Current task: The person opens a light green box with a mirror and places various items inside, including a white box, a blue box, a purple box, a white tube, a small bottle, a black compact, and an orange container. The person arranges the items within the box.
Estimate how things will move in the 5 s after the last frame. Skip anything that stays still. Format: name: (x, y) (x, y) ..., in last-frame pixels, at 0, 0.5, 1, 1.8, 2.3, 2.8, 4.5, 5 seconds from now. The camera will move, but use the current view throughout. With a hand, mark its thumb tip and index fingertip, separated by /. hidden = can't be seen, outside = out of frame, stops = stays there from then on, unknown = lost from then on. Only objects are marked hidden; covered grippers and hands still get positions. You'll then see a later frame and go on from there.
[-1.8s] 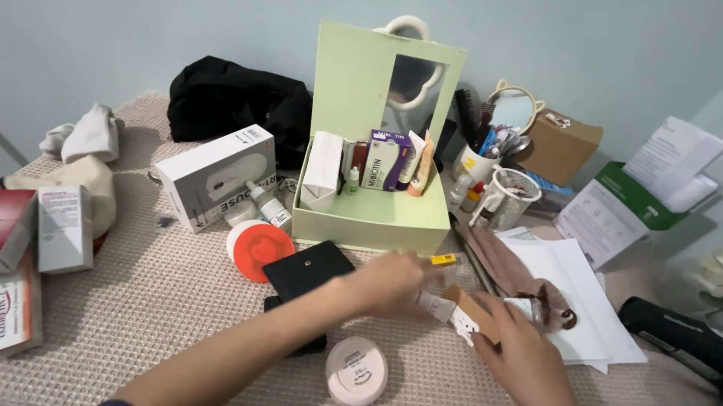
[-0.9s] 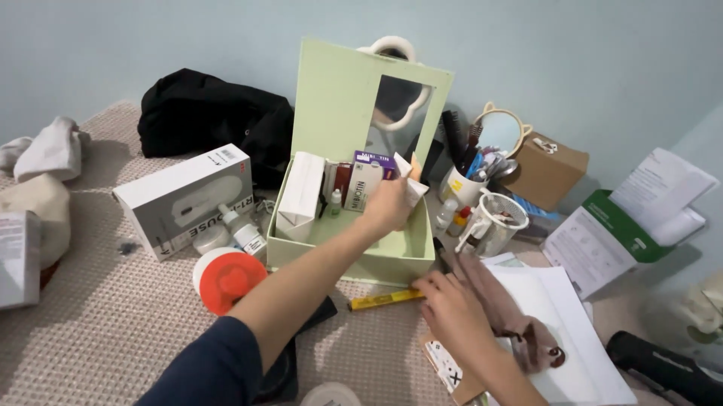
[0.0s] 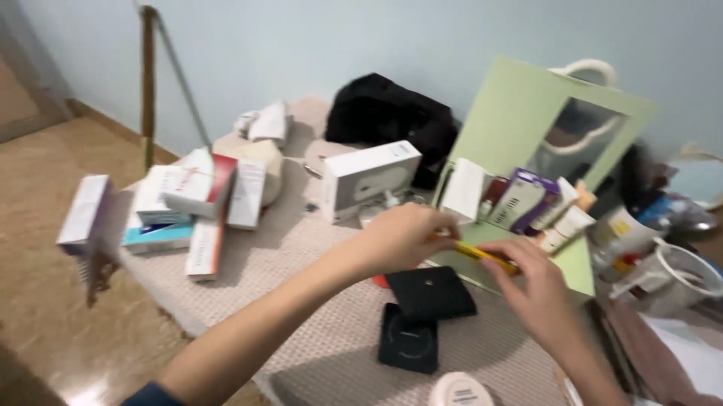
slim yellow box: (479, 255) (306, 252) (295, 248) (278, 241) stops
brown card with white label: outside outside outside (605, 369) (536, 257) hidden (542, 261) (542, 261)
small white plastic packet: outside outside outside outside (615, 298) (578, 260) (574, 256) (581, 256)
left hand: (456, 243)/(453, 242) (282, 252)/(287, 242) (332, 252)/(357, 241) (570, 331)/(573, 341) (508, 250)/(510, 248) (535, 239)/(535, 228) (693, 288)/(691, 161) unknown
right hand: (485, 261)/(477, 251) (330, 273)/(331, 250) outside/(668, 392) outside/(676, 404) (615, 301)/(634, 288) (578, 259)/(579, 259) (568, 253)/(577, 253) (575, 258)/(583, 256)

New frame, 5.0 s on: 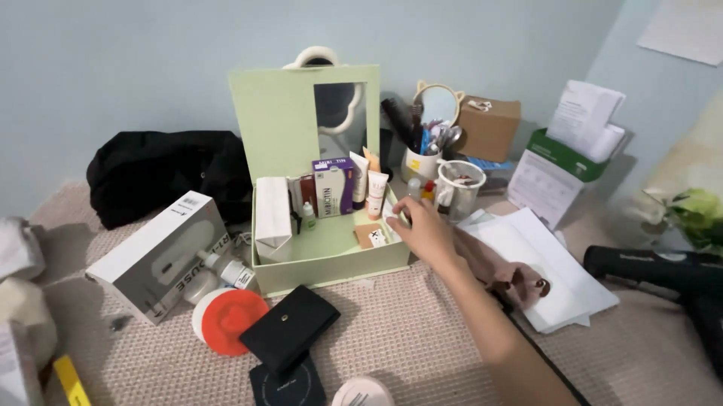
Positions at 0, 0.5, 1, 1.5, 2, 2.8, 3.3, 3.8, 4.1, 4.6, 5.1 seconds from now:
black wallet: (289, 328) (289, 328) (287, 329) (328, 230) (330, 200) (274, 230) (262, 222) stops
orange and white round container: (230, 320) (230, 320) (230, 320) (230, 320) (230, 320) (230, 320) (230, 322) (219, 326) (227, 313) (336, 190) (377, 206)
right hand: (388, 219)/(394, 213) (383, 219)/(391, 208) (339, 346)/(290, 311) (362, 232)/(355, 207) (352, 198)/(347, 183) (281, 215)/(294, 208) (302, 222)/(299, 213) (325, 220)/(318, 209) (325, 246)/(314, 233) (363, 193)/(359, 174) (399, 202)/(398, 186)

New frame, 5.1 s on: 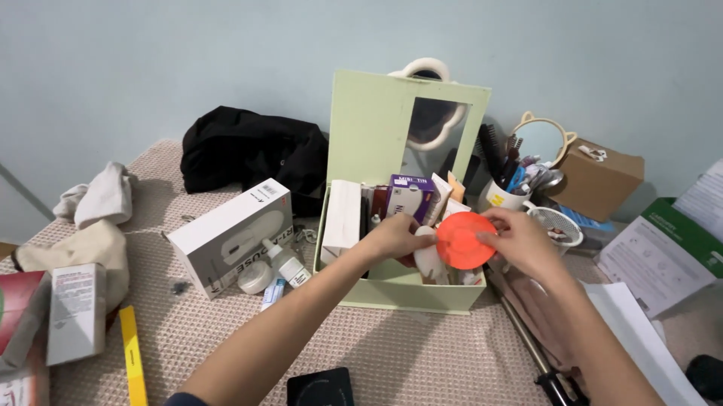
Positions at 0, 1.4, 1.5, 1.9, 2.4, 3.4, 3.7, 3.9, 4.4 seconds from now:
orange and white round container: (461, 242) (470, 267) stops
round pale pink compact: hidden outside outside (435, 238) (406, 254) (402, 270) hidden hidden hidden
square black compact: (320, 390) (320, 390) (320, 390) (320, 390) outside (426, 237) (414, 254) (409, 253) (411, 264)
left hand: (436, 240)/(422, 240) (466, 256)/(457, 268) (457, 256)/(451, 249) (389, 330)/(394, 311) outside/(350, 372) (430, 273)/(420, 212) (413, 279)/(406, 230) (408, 277)/(402, 230) (396, 267)/(401, 240)
right hand: (476, 238)/(478, 219) outside outside/(386, 400) (431, 244)/(436, 212) (392, 265)/(404, 242) (451, 222)/(434, 210) (422, 254)/(422, 230) (412, 249)/(409, 229) (395, 262)/(395, 255)

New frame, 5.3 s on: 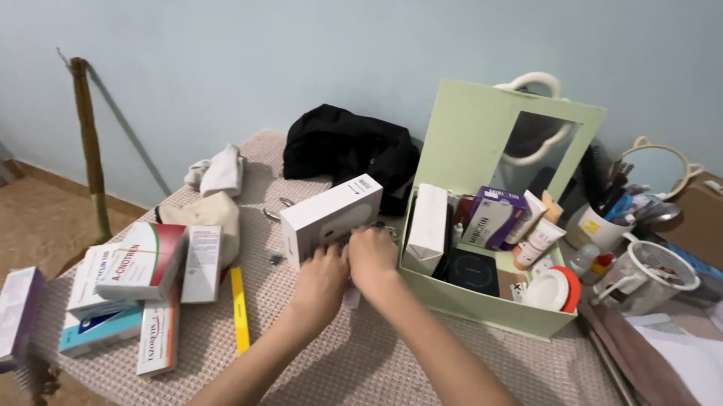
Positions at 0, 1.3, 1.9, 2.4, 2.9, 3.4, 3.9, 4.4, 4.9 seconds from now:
dropper bottle: (368, 242) (492, 215) (495, 230) (491, 231) (486, 231) stops
small white jar: (330, 258) (475, 235) (482, 226) (495, 234) hidden hidden hidden hidden hidden
white and blue tube: (351, 297) (351, 297) (351, 297) (351, 297) (351, 297) (362, 274) (440, 241) (538, 233) (526, 235)
left hand: (335, 272)/(344, 252) (477, 242)/(473, 220) (469, 232)/(477, 217) (476, 230)/(488, 223) (506, 264)/(508, 246) (368, 286)/(352, 264) (446, 282)/(428, 239) (481, 275)/(482, 241) (371, 215)/(367, 179)
right hand: (355, 240)/(366, 238) (476, 235)/(483, 220) (479, 239)/(481, 225) (533, 251)/(531, 228) (539, 292)/(549, 290) (494, 259)/(503, 250) (425, 244)/(437, 219) (533, 223)/(549, 211) (528, 235)/(551, 212)

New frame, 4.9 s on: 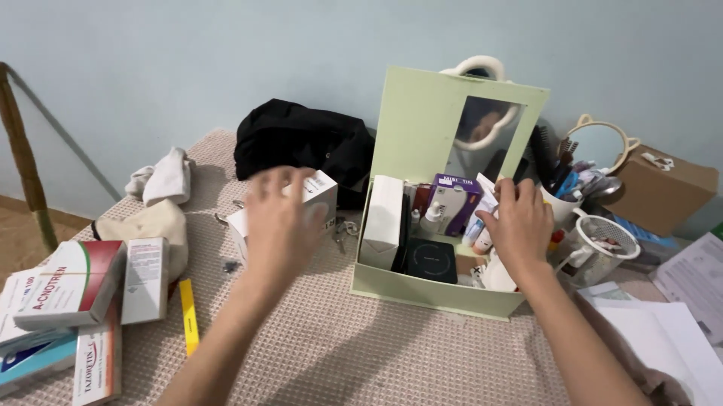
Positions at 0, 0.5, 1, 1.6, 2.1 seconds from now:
white and gray mouse box: (284, 220) (282, 221) (286, 193) (495, 175) (563, 203)
left hand: (319, 211)/(310, 175) (277, 228)/(259, 198) (274, 202)/(247, 178) (440, 204)/(428, 174) (444, 276)/(441, 237)
right hand: (482, 218)/(501, 193) (481, 215)/(500, 191) (495, 210)/(519, 187) (534, 196)/(546, 153) (601, 222)/(635, 178)

